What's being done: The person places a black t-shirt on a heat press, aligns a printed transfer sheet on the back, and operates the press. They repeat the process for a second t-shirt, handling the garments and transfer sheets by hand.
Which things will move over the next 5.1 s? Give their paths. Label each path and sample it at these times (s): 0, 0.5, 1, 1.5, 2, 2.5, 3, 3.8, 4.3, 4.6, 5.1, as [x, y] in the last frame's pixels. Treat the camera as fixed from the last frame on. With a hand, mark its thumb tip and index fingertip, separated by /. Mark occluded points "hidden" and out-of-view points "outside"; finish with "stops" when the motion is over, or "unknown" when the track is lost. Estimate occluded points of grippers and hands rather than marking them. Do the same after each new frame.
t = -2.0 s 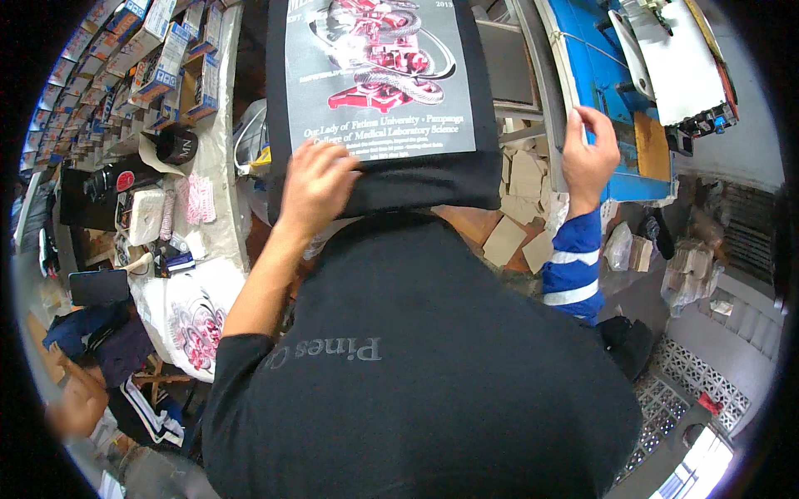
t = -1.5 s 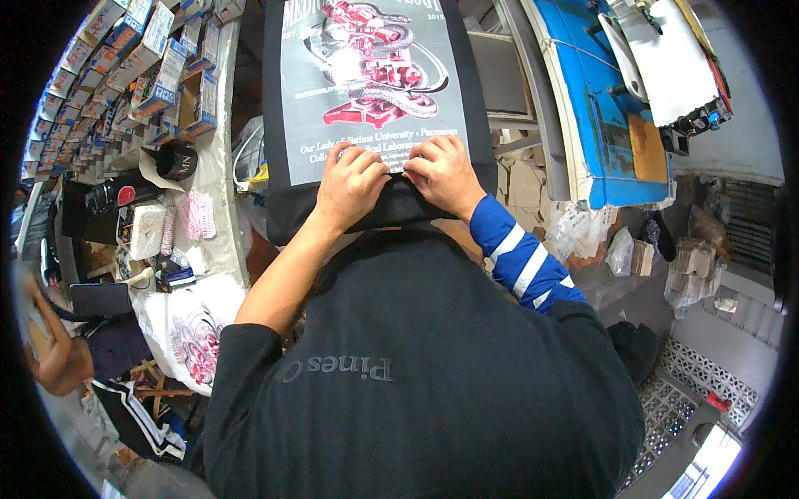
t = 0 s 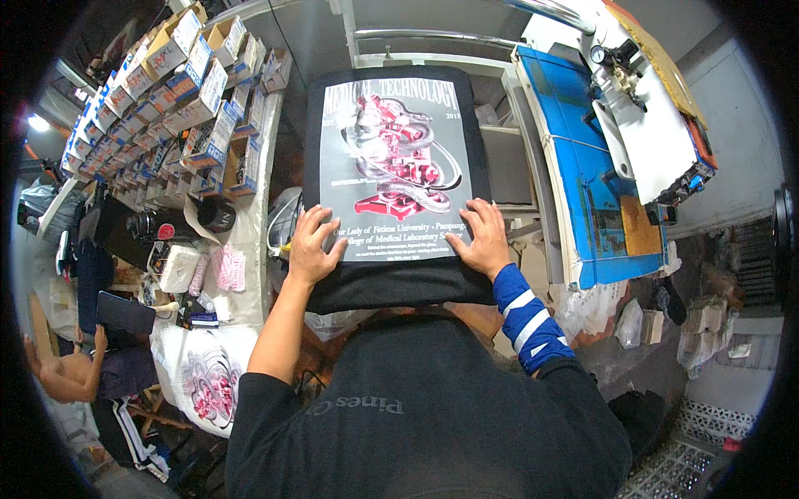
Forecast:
black t-shirt: [395, 175] [395, 175] [395, 175] [395, 175] [395, 175] [395, 175] [395, 175] [395, 175] [395, 175] [395, 175] [400, 203]
printed transfer sheet: [393, 165] [393, 165] [394, 165] [394, 164] [395, 170] [396, 177] stops
left hand: [343, 241]/[336, 223] [343, 241]/[337, 222] [343, 240]/[337, 222] [342, 238]/[336, 221] [342, 237]/[335, 220] [342, 238]/[335, 221] [343, 239]/[335, 221] [342, 238]/[335, 219] [340, 241]/[335, 217] [340, 242]/[336, 218] [309, 210]/[306, 201]
right hand: [450, 237]/[464, 213] [450, 236]/[465, 213] [450, 235]/[464, 211] [451, 233]/[464, 209] [417, 262]/[418, 252] [418, 262]/[419, 254] [454, 238]/[459, 234] [460, 244]/[465, 227] [460, 248]/[465, 230] [460, 248]/[465, 231] [498, 216]/[495, 219]

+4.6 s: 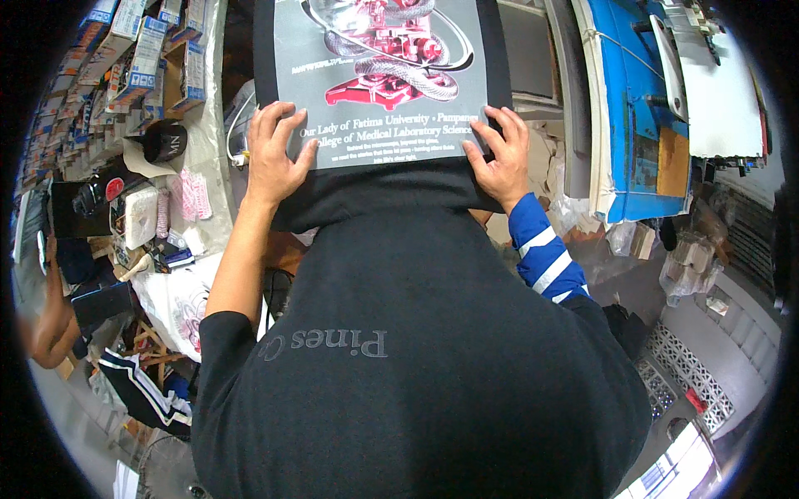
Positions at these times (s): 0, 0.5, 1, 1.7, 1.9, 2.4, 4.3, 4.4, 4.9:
black t-shirt: [381, 85] [386, 89] [384, 76] [382, 56] [382, 56] [382, 56] hidden hidden hidden
blue and white heat press head: [659, 87] [659, 87] [659, 87] [649, 73] [649, 72] [527, 33] [353, 51] [345, 54] [345, 54]
left hand: [311, 143]/[302, 114] [269, 109]/[264, 98] [239, 148]/[242, 139] [286, 189]/[286, 183] [295, 208]/[292, 202] [303, 232]/[307, 232] outside outside outside
right hand: [466, 144]/[473, 124] [512, 106]/[507, 108] [537, 134]/[539, 126] [679, 133]/[696, 154] [669, 128]/[691, 149] [581, 123]/[670, 121] [342, 124]/[442, 28] [343, 127]/[437, 30] [369, 126]/[432, 36]

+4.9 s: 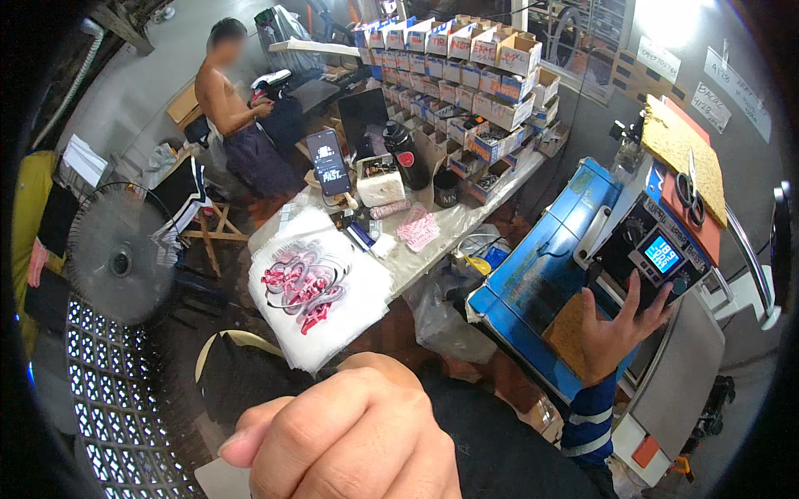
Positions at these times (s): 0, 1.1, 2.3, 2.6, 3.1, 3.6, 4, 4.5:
left hand: [205, 483]/[243, 496] [309, 475]/[270, 483] [355, 195]/[358, 193] [330, 175]/[310, 128] [322, 151]/[322, 127] [332, 160]/[323, 125] [341, 177]/[329, 132] [336, 167]/[310, 132]
right hand: [591, 291]/[638, 271] [597, 297]/[603, 287] [596, 299]/[605, 287] [597, 297]/[607, 286] [602, 294]/[612, 282] stops

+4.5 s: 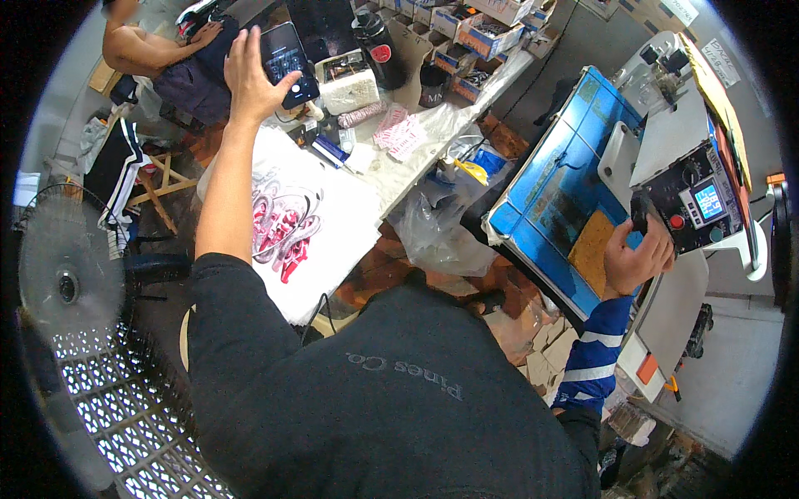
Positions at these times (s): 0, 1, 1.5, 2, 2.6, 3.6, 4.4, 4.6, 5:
black t-shirt: hidden [487, 240] [487, 240] [487, 240] [487, 240] [487, 240] [509, 153] [513, 161] [511, 132]
printed transfer sheet: hidden hidden hidden hidden hidden [548, 159] [548, 159] [524, 147] [518, 113]
blue and white heat press head: [612, 181] [619, 181] [623, 175] [621, 175] [619, 174] [640, 212] [689, 245] stops
left hand: [296, 69]/[258, 30] [303, 99]/[298, 96] [307, 94]/[289, 90] [301, 98]/[286, 92] [279, 75]/[254, 69] [341, 158]/[342, 161] [399, 169]/[398, 168] [400, 163]/[398, 165] [387, 127]/[398, 128]
right hand: [637, 218]/[650, 213] [631, 220]/[647, 215] [624, 217]/[639, 219] [623, 220]/[638, 225] [624, 226]/[639, 234] [643, 256]/[653, 264] [648, 262]/[653, 269] [538, 264]/[535, 272] [655, 171]/[642, 160]

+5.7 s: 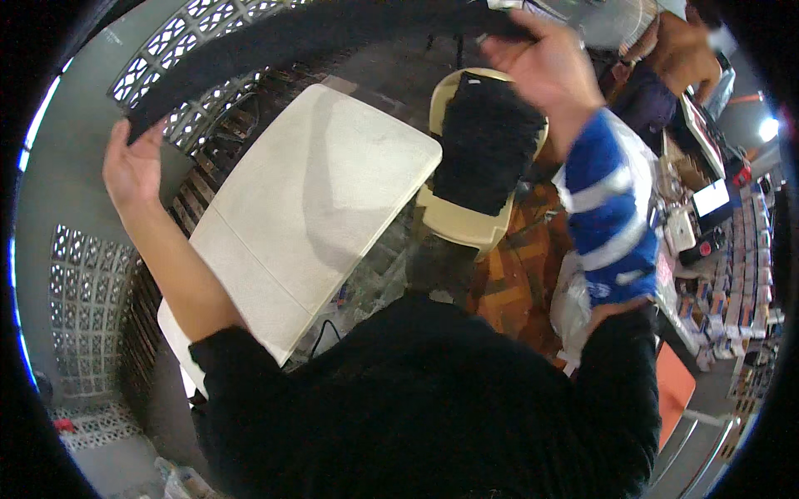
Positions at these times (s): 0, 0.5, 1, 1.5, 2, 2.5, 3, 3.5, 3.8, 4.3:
black t-shirt: [312, 30] [327, 130] stops
printed transfer sheet: [509, 283] [275, 185] stops
left hand: [124, 129]/[134, 113] [297, 248]/[274, 239] [325, 211]/[312, 203] [674, 206]/[674, 205] [728, 167]/[732, 170] [723, 178]/[732, 176] [726, 191]/[731, 184] [691, 180]/[695, 171] [530, 135]/[535, 112] [494, 109]/[488, 98]
right hand: [507, 9]/[493, 3] [436, 217]/[445, 207] [503, 400]/[503, 402] [482, 414]/[477, 416] [479, 398]/[473, 400] [473, 400]/[467, 400] [475, 398]/[470, 399] [469, 398]/[465, 397] [466, 401]/[463, 398] [530, 348]/[527, 353]

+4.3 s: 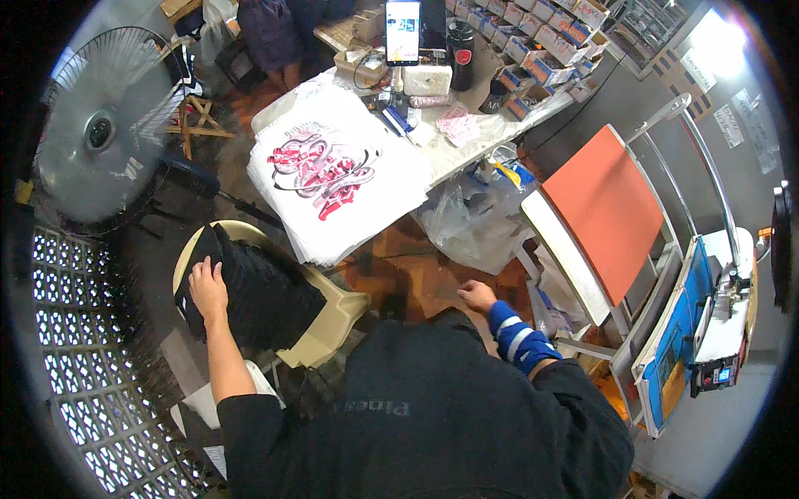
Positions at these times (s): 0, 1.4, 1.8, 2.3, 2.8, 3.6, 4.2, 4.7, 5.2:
black t-shirt: [250, 289] [512, 332] [481, 338] [472, 317] [483, 349] [526, 335] [555, 273] [566, 258] [567, 252]
cardboard shirt insert: hidden hidden hidden [498, 299] [532, 349] hidden hidden hidden hidden
left hand: [217, 265]/[207, 262] [483, 313]/[491, 300] [506, 335]/[510, 334] [432, 308]/[425, 303] [453, 350]/[451, 345] [507, 289]/[512, 284] [524, 185]/[535, 181] [555, 170]/[571, 169] [559, 168]/[561, 160]
right hand: [457, 293]/[463, 293] [556, 348]/[564, 333] [513, 340]/[511, 325] [553, 332]/[547, 326] [526, 392]/[527, 383] [549, 377]/[558, 362] [622, 357]/[630, 355] [629, 335]/[632, 329] [634, 307]/[635, 310]

